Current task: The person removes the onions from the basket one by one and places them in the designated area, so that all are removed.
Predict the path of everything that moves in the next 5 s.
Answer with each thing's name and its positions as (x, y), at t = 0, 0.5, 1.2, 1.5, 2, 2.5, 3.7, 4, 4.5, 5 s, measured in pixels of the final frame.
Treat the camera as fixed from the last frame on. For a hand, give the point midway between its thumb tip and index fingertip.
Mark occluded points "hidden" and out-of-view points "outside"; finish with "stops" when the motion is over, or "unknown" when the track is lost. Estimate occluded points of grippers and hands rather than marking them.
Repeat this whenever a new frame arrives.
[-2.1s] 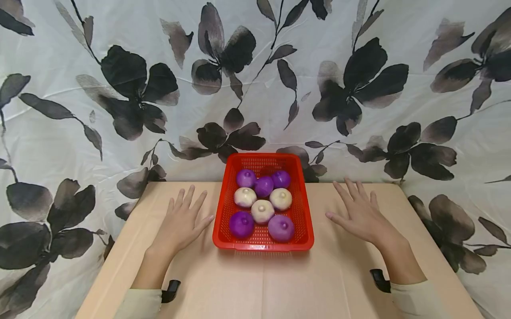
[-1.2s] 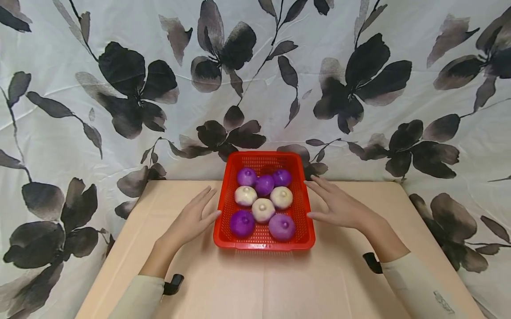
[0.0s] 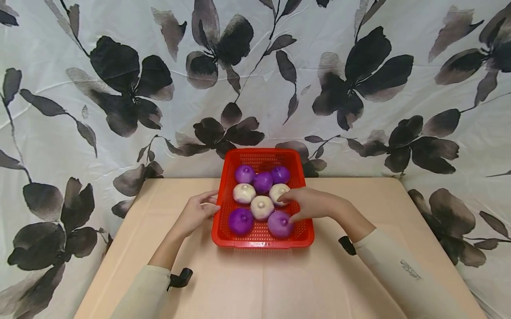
light purple onion: (280, 224) (280, 224) (278, 228) (277, 228) (277, 225) (280, 208) (326, 171) (326, 175) (320, 185) (318, 187)
right hand: (282, 214) (277, 222) (274, 230) (274, 230) (275, 226) (279, 207) (329, 169) (330, 174) (323, 183) (321, 184)

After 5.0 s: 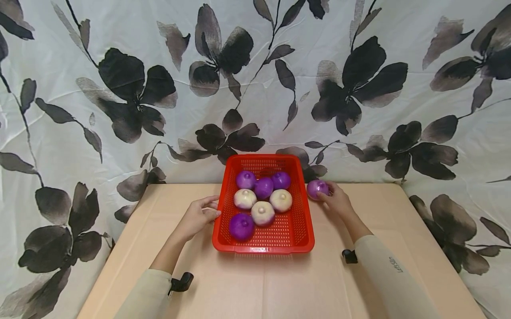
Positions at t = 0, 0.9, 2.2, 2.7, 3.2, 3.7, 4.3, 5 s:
right hand: (321, 188) (320, 188) (321, 188) (323, 181) (311, 165) (278, 169) (246, 198) (238, 221)

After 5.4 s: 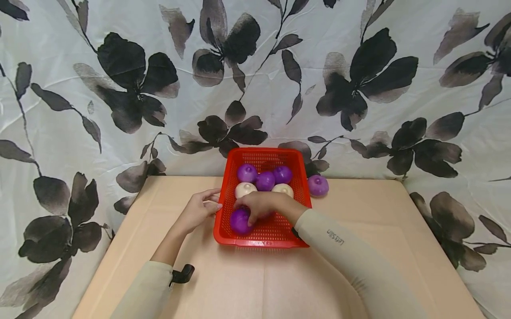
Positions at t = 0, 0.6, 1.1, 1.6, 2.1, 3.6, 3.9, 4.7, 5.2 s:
dark purple onion: (243, 222) (243, 223) (246, 220) (255, 206) (274, 190) (348, 182) (346, 184) stops
right hand: (239, 219) (239, 223) (240, 220) (250, 206) (272, 191) (351, 178) stops

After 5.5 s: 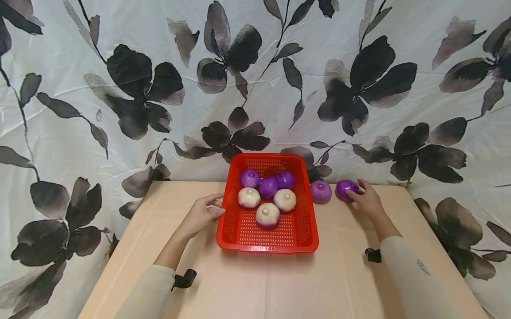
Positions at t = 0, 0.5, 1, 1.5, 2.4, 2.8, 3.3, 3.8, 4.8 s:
white and purple onion: (267, 215) (267, 215) (267, 215) (267, 215) (267, 215) (267, 215) (266, 214) (266, 215) (269, 199)
right hand: (353, 184) (358, 177) (331, 171) (291, 179) (262, 204) (258, 208) (259, 214) (260, 216) (264, 200)

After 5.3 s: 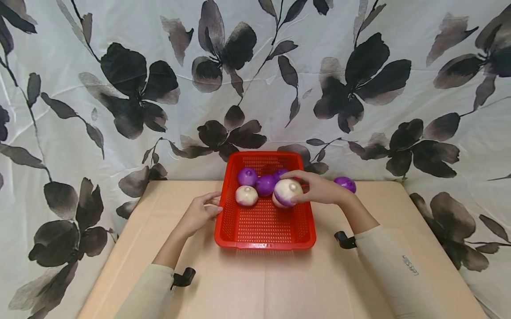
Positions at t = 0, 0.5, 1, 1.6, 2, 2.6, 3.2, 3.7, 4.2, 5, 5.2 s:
white and purple onion: (287, 192) (325, 182) (354, 173) (372, 176) (376, 183) stops
right hand: (284, 191) (325, 180) (355, 169) (376, 172) (383, 179) (385, 185) (384, 184) (385, 184) (389, 181) (346, 162) (328, 159)

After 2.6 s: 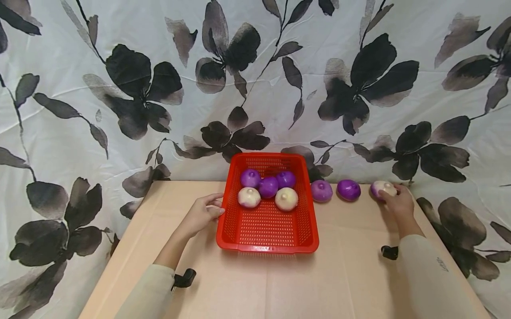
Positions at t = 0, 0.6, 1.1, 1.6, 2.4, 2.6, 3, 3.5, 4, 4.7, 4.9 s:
right hand: (391, 188) (390, 187) (391, 187) (395, 185) (351, 164) (332, 161) (296, 157) (273, 167) (262, 178) (261, 184) (261, 187)

